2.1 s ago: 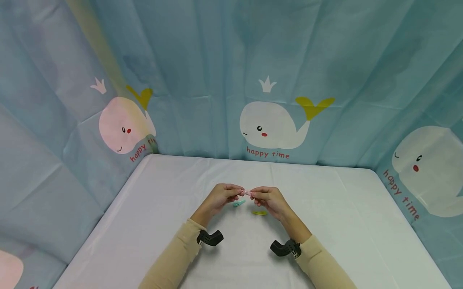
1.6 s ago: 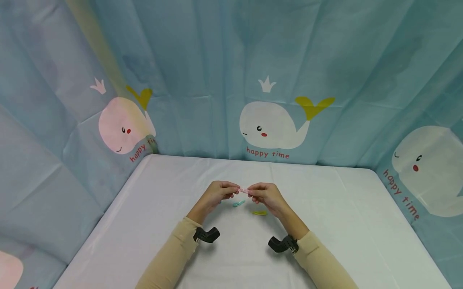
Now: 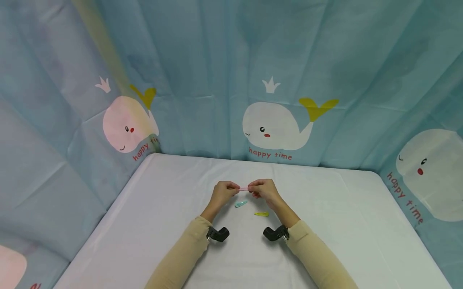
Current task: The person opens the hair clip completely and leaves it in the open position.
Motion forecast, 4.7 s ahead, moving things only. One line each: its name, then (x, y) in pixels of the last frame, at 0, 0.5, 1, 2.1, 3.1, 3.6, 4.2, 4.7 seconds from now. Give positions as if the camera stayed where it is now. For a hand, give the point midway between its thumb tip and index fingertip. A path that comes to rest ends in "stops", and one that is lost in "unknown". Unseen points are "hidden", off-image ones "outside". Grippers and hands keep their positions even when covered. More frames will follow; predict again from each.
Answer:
left hand: (235, 191) (232, 190) (232, 190) (234, 200) (232, 203) (234, 203) (237, 204) (238, 204)
right hand: (244, 188) (241, 188) (241, 189) (241, 202) (239, 210) (242, 206) (244, 202) (246, 202)

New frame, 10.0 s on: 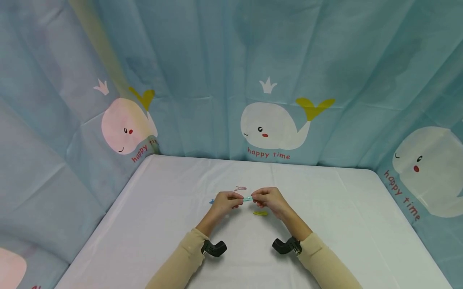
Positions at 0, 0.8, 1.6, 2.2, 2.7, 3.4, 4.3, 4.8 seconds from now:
left hand: (239, 201) (231, 199) (230, 200) (230, 201) (229, 201) (231, 199) (248, 211) (251, 214)
right hand: (247, 198) (241, 197) (239, 195) (239, 197) (238, 198) (242, 197) (258, 206) (260, 213)

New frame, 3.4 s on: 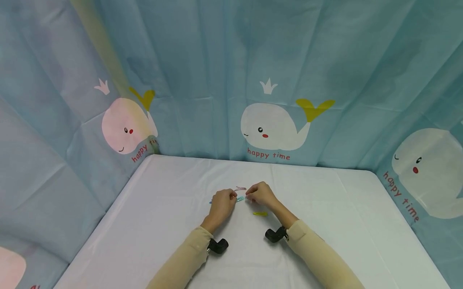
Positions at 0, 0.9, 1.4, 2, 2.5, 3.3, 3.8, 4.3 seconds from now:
left hand: (231, 199) (247, 212) (251, 215) (250, 216) (250, 217) (252, 213) (252, 211) (251, 206)
right hand: (242, 198) (258, 206) (259, 213) (260, 218) (261, 218) (260, 214) (260, 209) (259, 208)

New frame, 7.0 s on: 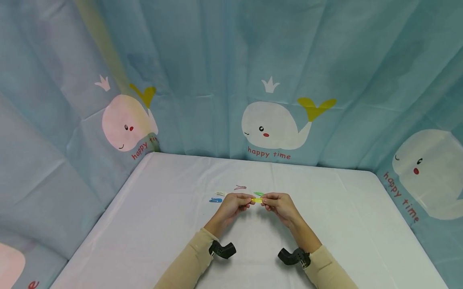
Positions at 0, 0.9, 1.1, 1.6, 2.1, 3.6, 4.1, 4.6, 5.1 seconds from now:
yellow hair clip: (256, 201) (256, 200) (255, 201) (249, 203) (240, 204) (225, 214) stops
left hand: (249, 200) (248, 199) (247, 200) (241, 203) (231, 206) (215, 216) (217, 208) (232, 196) (247, 195)
right hand: (257, 201) (256, 200) (255, 200) (249, 203) (240, 206) (225, 215) (229, 212) (244, 202) (257, 194)

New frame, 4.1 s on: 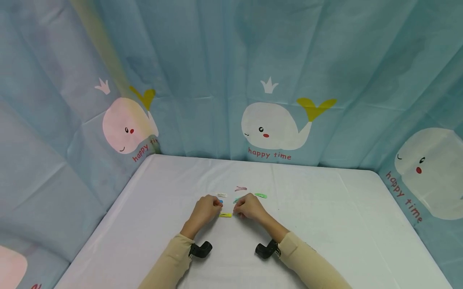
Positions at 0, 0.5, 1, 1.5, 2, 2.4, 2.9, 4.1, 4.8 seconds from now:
left hand: (217, 209) (233, 197) (247, 196) (253, 194) (253, 196) (253, 198) stops
right hand: (230, 213) (244, 203) (258, 195) (262, 194) stops

